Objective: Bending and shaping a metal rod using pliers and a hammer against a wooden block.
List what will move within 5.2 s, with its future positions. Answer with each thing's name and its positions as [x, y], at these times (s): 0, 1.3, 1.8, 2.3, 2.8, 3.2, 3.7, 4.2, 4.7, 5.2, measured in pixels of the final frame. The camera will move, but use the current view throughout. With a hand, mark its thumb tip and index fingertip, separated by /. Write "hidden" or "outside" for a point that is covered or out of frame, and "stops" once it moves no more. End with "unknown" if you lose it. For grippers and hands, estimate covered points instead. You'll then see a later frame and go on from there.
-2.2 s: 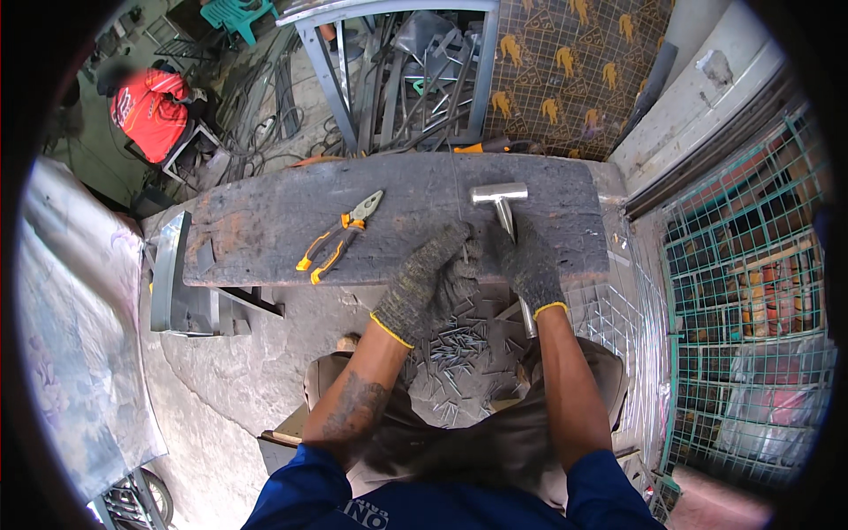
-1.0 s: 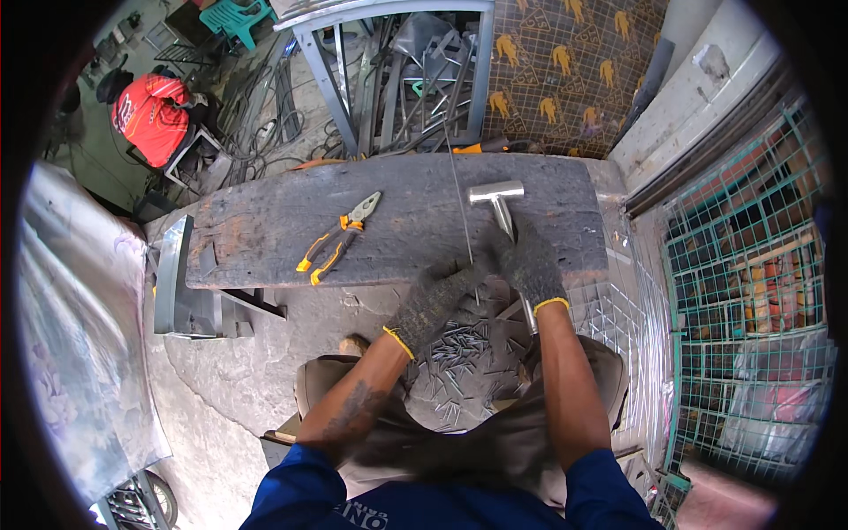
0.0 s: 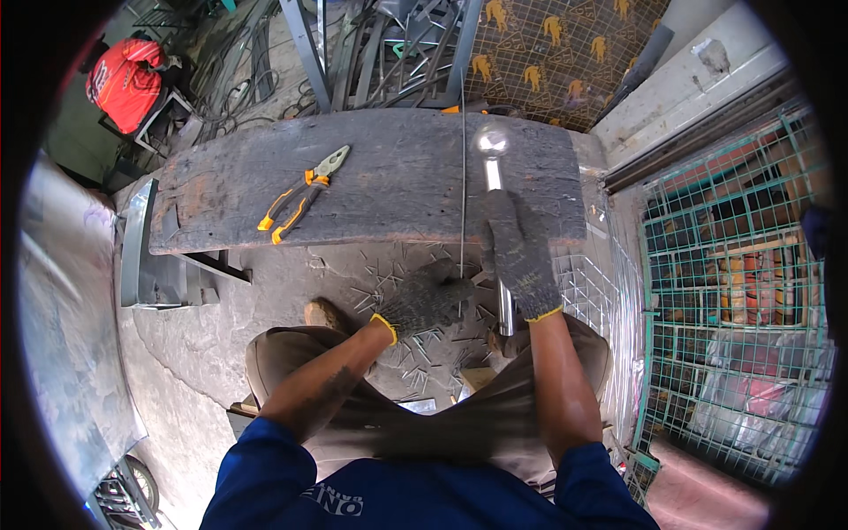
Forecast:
steel hammer: [498, 212] [499, 188] [514, 184] [499, 187] [508, 182] [506, 181] [506, 179] [505, 182] [493, 184] [488, 189]
thin metal rod: [464, 199] [464, 202] [467, 207] [467, 210] [469, 212] [469, 220] [470, 225] [472, 229] [474, 235] [473, 238]
left hand: [471, 288]/[465, 292] [471, 302]/[465, 309] [475, 312]/[468, 319] [476, 318]/[466, 325] [476, 326]/[474, 324] [475, 335]/[467, 342] [477, 340]/[467, 347] [481, 345]/[469, 353] [475, 363]/[467, 367] [470, 380]/[473, 375]
right hand: [492, 199]/[484, 216] [492, 182]/[481, 199] [503, 175]/[495, 174] [491, 182]/[493, 184] [498, 176]/[498, 171] [494, 174]/[492, 172] [492, 171]/[499, 165] [498, 173]/[502, 165] [487, 173]/[505, 162] [482, 180]/[500, 169]

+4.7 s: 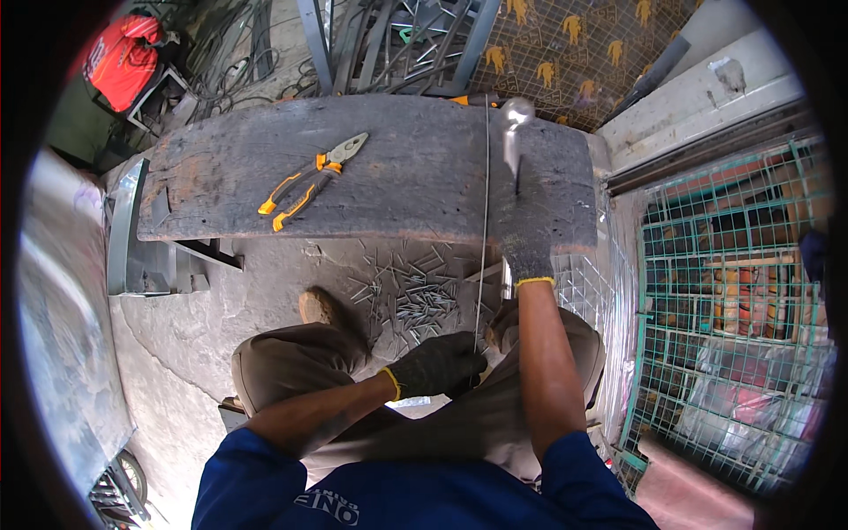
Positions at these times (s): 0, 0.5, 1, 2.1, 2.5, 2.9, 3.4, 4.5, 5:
steel hammer: [510, 182] [504, 186] [516, 205] [499, 186] [525, 197] [536, 182] [538, 187] [540, 182] [534, 178]
thin metal rod: [485, 232] [484, 235] [486, 234] [482, 253] [492, 235] [544, 240] [533, 238] [475, 213] [476, 206]
left hand: [482, 363]/[472, 367] [476, 381]/[479, 375] [487, 372]/[483, 370] [486, 380]/[483, 375] [497, 322]/[504, 312] [536, 232]/[552, 222] [519, 225]/[538, 218] [473, 305]/[475, 304] [477, 304]/[472, 310]
right hand: [505, 171]/[523, 160] [499, 177]/[515, 166] [504, 201]/[517, 188] [496, 182]/[509, 172] [519, 182]/[525, 184] [529, 187]/[524, 185] [532, 179]/[521, 188] [528, 185]/[538, 169] [517, 184]/[528, 171]

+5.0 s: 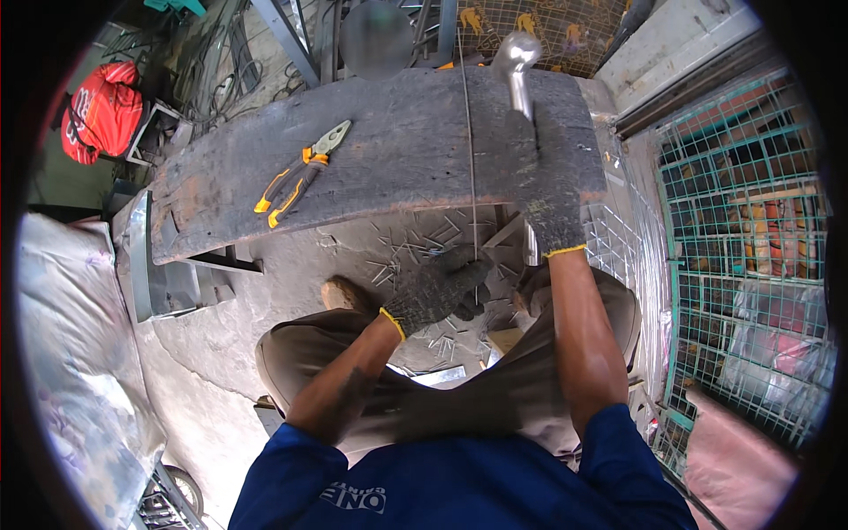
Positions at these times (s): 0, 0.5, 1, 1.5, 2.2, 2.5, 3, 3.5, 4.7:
steel hammer: [525, 126] [508, 124] [504, 128] [510, 119] [510, 115] [514, 139] [506, 127] [501, 127] [518, 117]
thin metal rod: [472, 166] [471, 170] [470, 174] [499, 198] [514, 183] [476, 185] [472, 187] [477, 188] [545, 192]
left hand: [488, 267]/[487, 274] [486, 274]/[490, 278] [484, 281]/[488, 284] [479, 205]/[528, 195] [467, 201]/[511, 192] [491, 278]/[496, 286] [481, 305]/[481, 306] [488, 309]/[490, 313] [507, 186]/[570, 171]
right hand: [507, 134]/[517, 120] [499, 124]/[503, 114] [491, 127]/[505, 115] [498, 134]/[503, 133] [499, 128]/[506, 135] [501, 127]/[503, 133] [493, 118]/[493, 120] [494, 121]/[502, 114] [507, 127]/[512, 131]

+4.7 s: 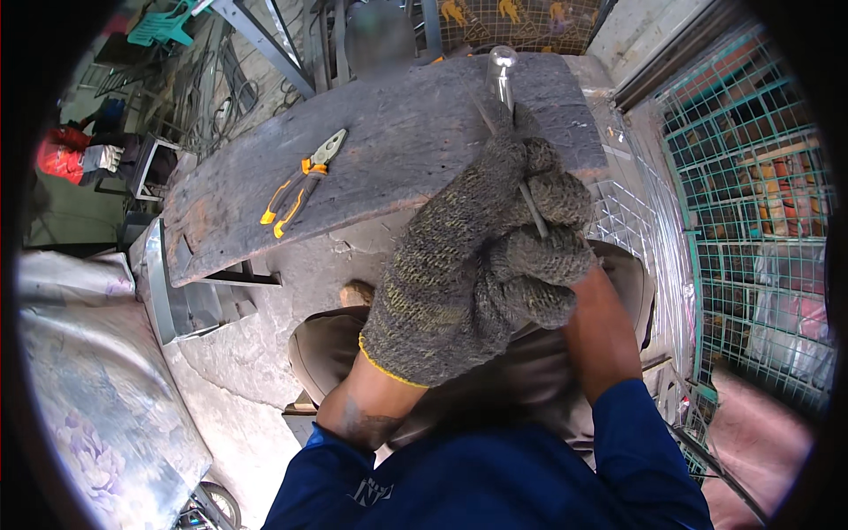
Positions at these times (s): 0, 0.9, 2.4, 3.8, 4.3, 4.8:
steel hammer: [506, 101] [503, 125] [507, 127] [506, 125] [478, 116] [477, 129]
thin metal rod: [514, 166] [468, 175] [477, 178] [470, 217] [468, 216] [472, 225]
left hand: [473, 166]/[539, 141] [498, 269]/[503, 274] [499, 257]/[526, 267] [500, 368]/[503, 346] stops
right hand: [496, 112]/[503, 116] [495, 116]/[499, 119] [493, 116]/[500, 120] [491, 111]/[493, 127] [469, 106]/[475, 102] [462, 113]/[473, 113]

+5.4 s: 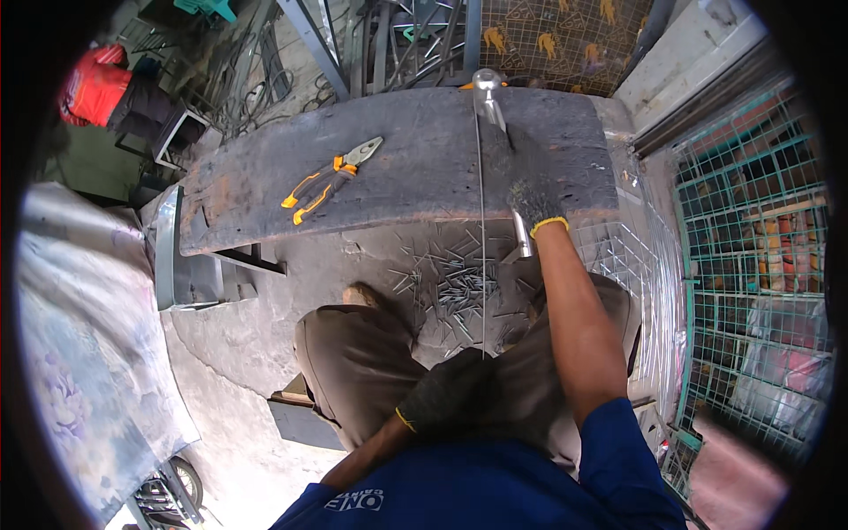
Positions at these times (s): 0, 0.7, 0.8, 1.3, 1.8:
steel hammer: [504, 148] [525, 150] stops
right hand: [492, 129]/[501, 133] [520, 133]/[519, 144] stops

